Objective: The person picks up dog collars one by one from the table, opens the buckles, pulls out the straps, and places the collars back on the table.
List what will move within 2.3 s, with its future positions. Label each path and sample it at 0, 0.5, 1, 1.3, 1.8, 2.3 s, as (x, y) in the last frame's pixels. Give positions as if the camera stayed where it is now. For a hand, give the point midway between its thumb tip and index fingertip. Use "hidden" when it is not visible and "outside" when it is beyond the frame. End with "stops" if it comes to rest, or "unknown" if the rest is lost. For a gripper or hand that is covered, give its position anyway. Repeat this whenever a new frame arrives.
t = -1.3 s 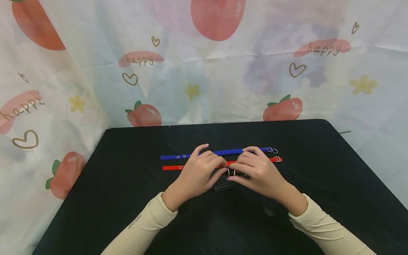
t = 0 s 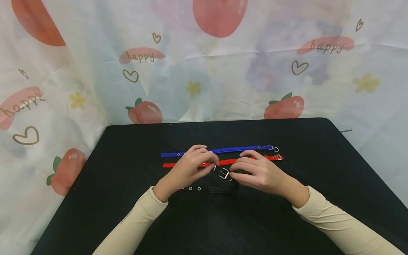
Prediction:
black dog collar: (229, 188) (226, 198) (225, 200) (223, 196) (226, 152) (223, 136)
left hand: (223, 165) (223, 158) (226, 206) (214, 197) (183, 168) (187, 143)
right hand: (239, 176) (236, 173) (239, 166) (257, 154) (287, 142) (278, 132)

